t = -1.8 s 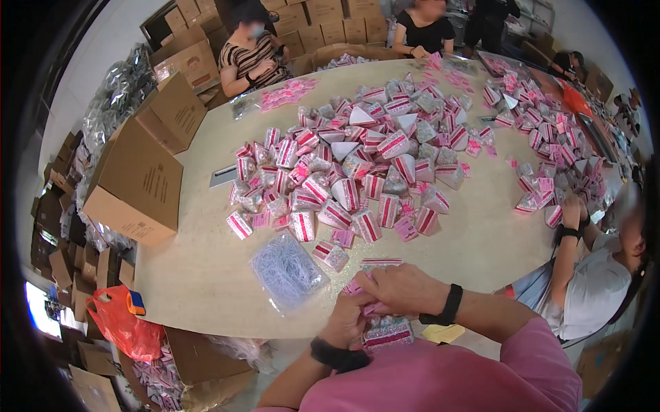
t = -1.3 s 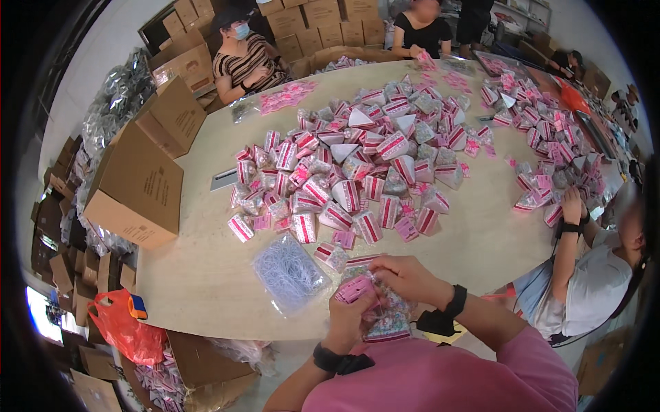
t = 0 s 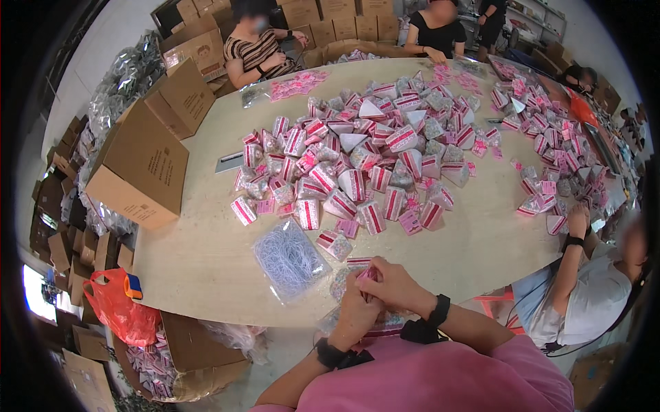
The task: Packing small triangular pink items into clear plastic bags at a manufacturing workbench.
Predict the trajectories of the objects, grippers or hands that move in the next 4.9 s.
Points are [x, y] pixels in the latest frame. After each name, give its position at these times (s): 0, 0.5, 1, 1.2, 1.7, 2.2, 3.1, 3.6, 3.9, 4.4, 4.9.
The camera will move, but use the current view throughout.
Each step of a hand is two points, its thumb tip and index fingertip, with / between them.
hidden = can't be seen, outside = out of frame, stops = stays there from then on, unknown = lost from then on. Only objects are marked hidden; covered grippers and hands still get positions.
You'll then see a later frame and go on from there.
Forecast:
bunch of triangular packets with pink tags: [365, 301] [369, 294] [371, 285] [366, 274] [349, 263] [340, 244] [317, 244] [357, 279] [371, 305] [375, 306] [375, 309]
left hand: [382, 292]/[369, 271] [379, 283]/[373, 264] [372, 269]/[366, 251] [359, 262]/[363, 256] [345, 247]/[346, 241] [319, 227]/[321, 212] [294, 222]/[294, 202] [337, 258]/[345, 251] [370, 288]/[376, 280] [390, 295]/[392, 284] [390, 295]/[392, 282]
right hand: [359, 283]/[371, 272] [372, 261]/[371, 260] [363, 259]/[370, 255] [380, 238]/[381, 234] [418, 238]/[415, 239] [419, 258]/[415, 257] [415, 269]/[412, 270] [374, 269]/[376, 254] [378, 278]/[384, 271] [387, 285]/[386, 278] [378, 287]/[382, 277]

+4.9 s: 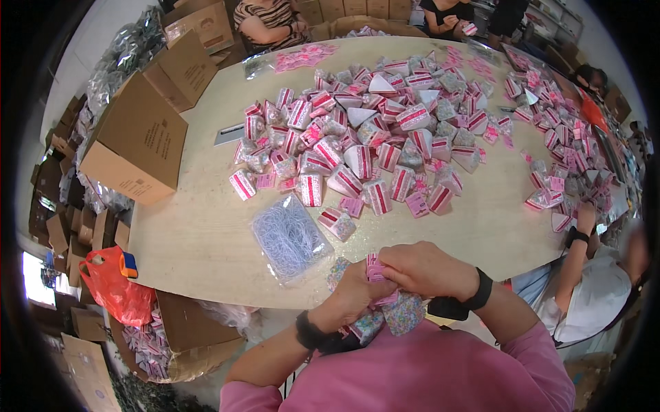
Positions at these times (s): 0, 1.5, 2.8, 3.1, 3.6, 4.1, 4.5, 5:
bunch of triangular packets with pink tags: [379, 298] [378, 295] [372, 288] [368, 285] [354, 285] [363, 291] stops
left hand: [396, 283]/[398, 269] [392, 289]/[387, 262] [384, 265]/[383, 252] [381, 268]/[381, 256] [378, 278]/[379, 267] [374, 275]/[378, 269] [379, 277]/[380, 269] [379, 276]/[381, 268]
right hand: [385, 274]/[389, 263] [386, 282]/[393, 277] [372, 288]/[370, 242] [374, 285]/[370, 245] [350, 273]/[373, 258] [366, 267]/[367, 248] [366, 294]/[358, 259] [370, 265]/[369, 262]

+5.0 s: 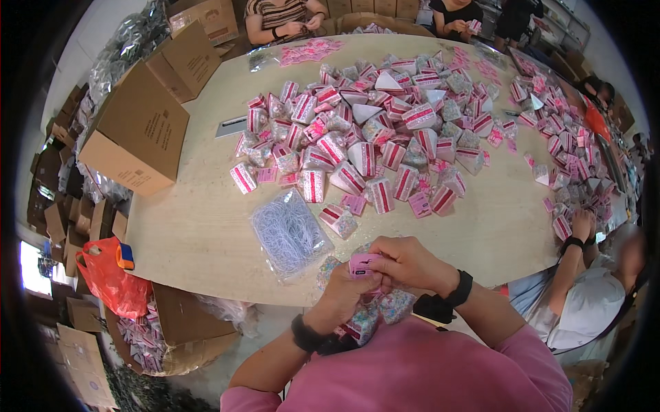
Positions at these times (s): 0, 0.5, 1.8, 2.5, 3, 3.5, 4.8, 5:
bunch of triangular packets with pink tags: [368, 294] [373, 298] [369, 310] [357, 281] [365, 283] [367, 283] [368, 290] [368, 291]
left hand: [381, 276]/[383, 268] [385, 285]/[386, 279] [387, 295]/[388, 287] [383, 297]/[367, 260] [379, 287]/[375, 259] [388, 285]/[385, 259] [385, 295]/[387, 267] [386, 296]/[389, 271]
right hand: [372, 265]/[372, 261] [367, 272]/[376, 265] [371, 284]/[377, 281] [364, 289]/[379, 271] [377, 269]/[377, 269] [380, 268]/[380, 268] [377, 285]/[371, 273] [379, 288]/[370, 272]

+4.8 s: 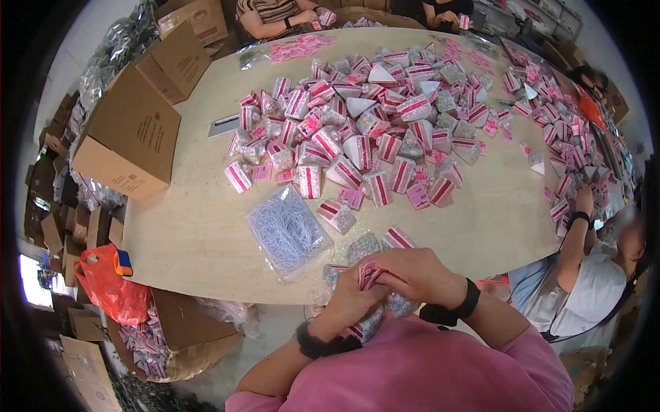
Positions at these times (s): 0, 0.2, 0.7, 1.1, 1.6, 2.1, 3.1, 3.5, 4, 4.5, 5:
bunch of triangular packets with pink tags: [371, 284] [371, 286] [373, 286] [373, 287] [371, 291] [369, 293] [358, 288] [355, 285] [346, 286] [351, 293] [352, 295]
left hand: [388, 289]/[389, 261] [389, 290]/[391, 264] [390, 290]/[393, 265] [393, 286]/[394, 269] [386, 282]/[389, 284] [364, 260]/[384, 270] [372, 270]/[377, 258] [363, 261]/[368, 250] [314, 257]/[353, 251] [321, 262]/[351, 259] [320, 260]/[347, 259]
right hand: [380, 279]/[373, 267] [382, 282]/[373, 266] [381, 280]/[375, 267] [384, 278]/[384, 271] [377, 272]/[380, 264] [379, 268]/[384, 260] [362, 298]/[362, 263] [361, 296]/[351, 247] [352, 301]/[345, 261] [352, 297]/[351, 266] [354, 285]/[354, 277]

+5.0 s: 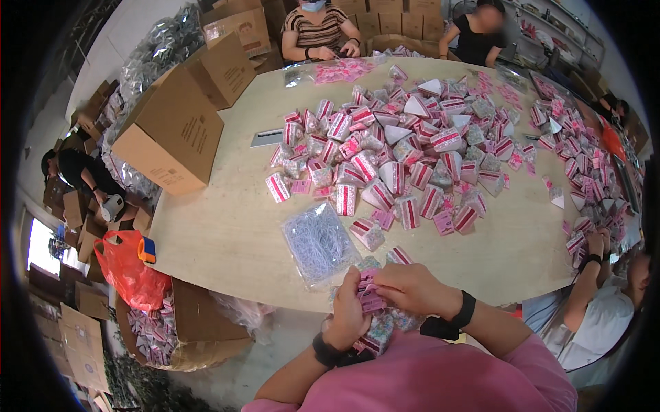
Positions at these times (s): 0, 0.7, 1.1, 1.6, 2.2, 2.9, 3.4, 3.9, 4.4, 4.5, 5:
bunch of triangular packets with pink tags: [375, 304] [371, 301] [372, 298] [370, 301] [369, 305] [381, 301] [388, 310] [391, 310] [389, 308] [390, 308] [393, 303]
thin white string: hidden hidden hidden hidden hidden hidden [368, 257] [389, 265] [403, 264] [406, 268] [416, 255]
left hand: [350, 270]/[374, 272] [378, 282]/[383, 273] [387, 277]/[389, 267] [382, 284]/[386, 277] [378, 292]/[381, 272] [369, 286]/[372, 279] [385, 301]/[392, 289] [381, 300]/[385, 291] [381, 298]/[385, 290] [383, 297]/[387, 289] [386, 296]/[389, 285]
right hand: [379, 294]/[379, 286] [376, 301]/[375, 269] [378, 302]/[372, 261] [378, 283]/[373, 261] [365, 281]/[359, 278] [389, 264]/[380, 259] [379, 260]/[373, 252] [399, 273]/[405, 272] [412, 246]/[413, 258] [415, 248]/[414, 261] [426, 255]/[406, 245]

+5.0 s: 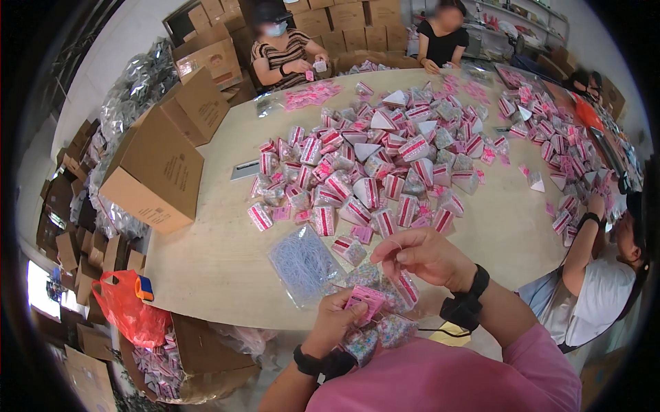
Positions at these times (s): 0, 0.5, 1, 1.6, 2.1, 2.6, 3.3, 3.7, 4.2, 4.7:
bunch of triangular packets with pink tags: [376, 311] [385, 307] [383, 300] [391, 307] [396, 310] [394, 312] [391, 318] [383, 321] [373, 320] [372, 315]
thin white string: [388, 263] [372, 274] [393, 238] [421, 272] [418, 269] [412, 273] [398, 290] [391, 296] [383, 291] [383, 291]
left hand: [368, 305]/[371, 295] [382, 300]/[387, 291] [380, 282]/[387, 272] [393, 290]/[393, 268] [398, 299]/[397, 270] [397, 299]/[395, 274] [399, 304]/[399, 285] [386, 310]/[388, 296] [367, 320]/[364, 309] [367, 318]/[364, 307]
right hand: [398, 261]/[377, 255] [400, 274]/[378, 273] [402, 248]/[397, 239] [426, 272]/[428, 269] [423, 268]/[424, 267] [417, 278]/[418, 273] [411, 302]/[406, 295] [401, 311]/[396, 292] [404, 297]/[384, 286] [394, 303]/[392, 306]

